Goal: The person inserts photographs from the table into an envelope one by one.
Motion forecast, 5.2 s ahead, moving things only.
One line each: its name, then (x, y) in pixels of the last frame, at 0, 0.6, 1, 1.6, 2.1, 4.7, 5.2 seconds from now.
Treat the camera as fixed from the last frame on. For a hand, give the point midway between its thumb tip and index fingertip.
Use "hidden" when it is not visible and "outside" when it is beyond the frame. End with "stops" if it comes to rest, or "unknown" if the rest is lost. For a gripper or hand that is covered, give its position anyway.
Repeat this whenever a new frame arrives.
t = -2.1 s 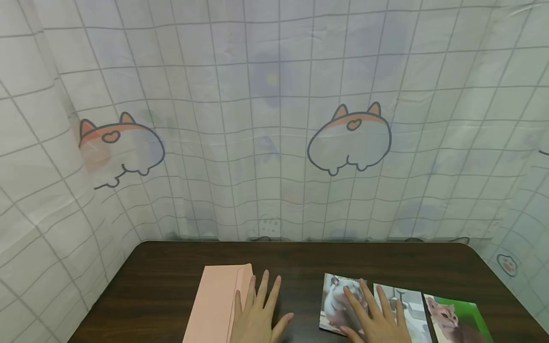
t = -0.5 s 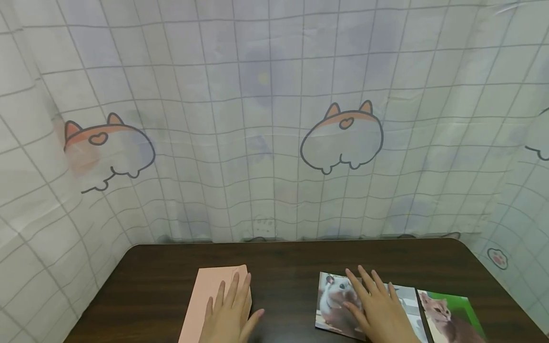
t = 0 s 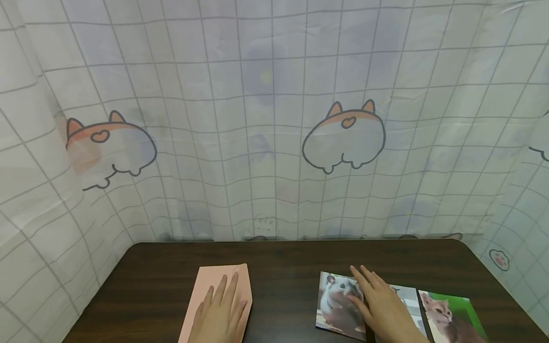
left hand: (242, 281) (232, 285) (228, 293) (220, 301) (219, 309) unknown

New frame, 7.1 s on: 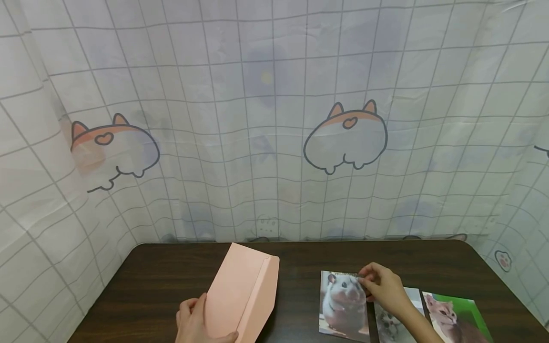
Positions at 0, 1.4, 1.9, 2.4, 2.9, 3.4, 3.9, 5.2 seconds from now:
pink envelope: (242, 293) (251, 292) (255, 289) (259, 285) (260, 282) (263, 276) (266, 268) (280, 264)
hamster photograph: (344, 305) (341, 297) (339, 292) (337, 288) (335, 285) (332, 283) (326, 285) (316, 282)
left hand: (223, 307) (232, 300) (235, 297) (240, 293) (242, 288) (243, 280) (247, 273) (264, 271)
right hand: (355, 274) (353, 265) (353, 261) (351, 257) (350, 254) (348, 252) (344, 253) (337, 252)

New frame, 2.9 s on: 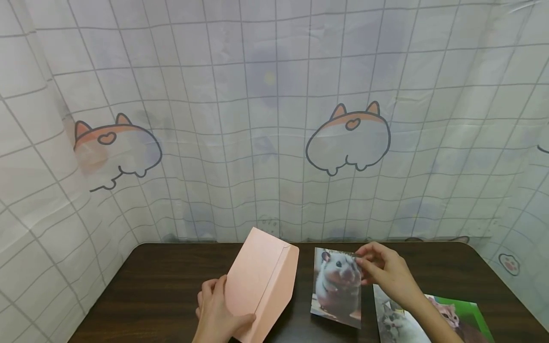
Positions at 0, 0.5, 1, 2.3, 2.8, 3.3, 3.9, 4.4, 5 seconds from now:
pink envelope: (262, 283) (264, 277) (267, 269) (282, 265) (283, 265) (284, 265) (287, 266) (287, 269) (289, 271)
hamster photograph: (336, 287) (334, 285) (328, 286) (317, 283) (315, 283) (317, 283) (319, 285) stops
left hand: (243, 289) (245, 281) (248, 274) (266, 272) (267, 270) (269, 270) (272, 273) (273, 275) (274, 278)
right hand: (352, 256) (349, 254) (346, 255) (338, 254) (338, 254) (338, 253) (340, 253) stops

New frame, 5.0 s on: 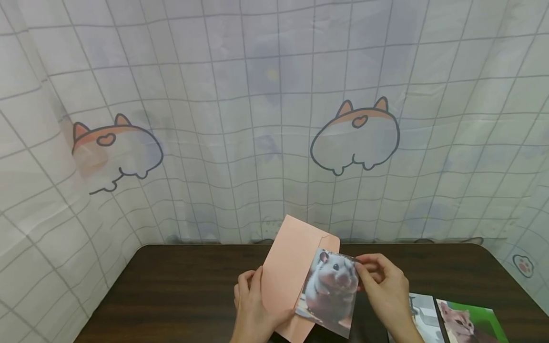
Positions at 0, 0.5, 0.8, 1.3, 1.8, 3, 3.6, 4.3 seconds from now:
hamster photograph: (329, 292) (329, 289) (330, 289) (327, 286) (324, 277) (322, 278) (317, 274) (321, 278)
right hand: (351, 257) (354, 256) (353, 256) (351, 253) (335, 265) (332, 266) (337, 258) (334, 262)

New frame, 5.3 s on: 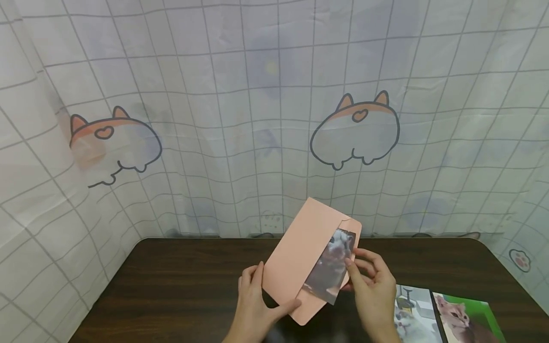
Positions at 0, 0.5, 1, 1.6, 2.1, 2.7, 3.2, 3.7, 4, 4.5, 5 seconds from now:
pink envelope: (309, 259) (306, 260) (306, 262) (306, 262) (307, 261) (309, 263) (315, 264) (318, 264) (318, 265) (314, 269) (308, 276)
hamster photograph: (329, 265) (326, 266) (322, 272) (319, 272) (318, 274) (320, 274) (325, 272) (329, 271) (329, 272) (324, 275) (316, 283)
left hand: (281, 275) (279, 276) (277, 276) (276, 276) (277, 276) (279, 275) (285, 278) (287, 278) (286, 278) (280, 279) (272, 285)
right hand: (344, 251) (343, 251) (337, 259) (329, 269) (325, 271) (317, 274) (321, 269) (328, 264) (326, 264) (336, 256) (348, 253)

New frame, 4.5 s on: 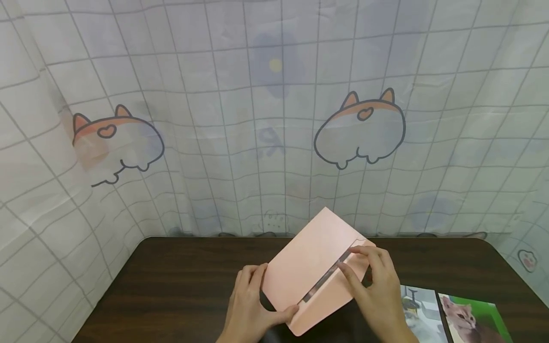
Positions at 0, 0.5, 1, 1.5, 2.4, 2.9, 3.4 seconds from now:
pink envelope: (317, 269) (311, 275) (312, 281) (310, 283) (306, 283) (304, 281) (300, 279)
hamster photograph: (327, 274) (319, 283) (319, 290) (318, 294) (312, 294) (311, 290) (308, 288)
left hand: (283, 279) (275, 284) (274, 289) (276, 294) (272, 295) stops
right hand: (340, 255) (352, 253) (352, 260) (350, 262) (384, 260) (393, 262) (405, 270)

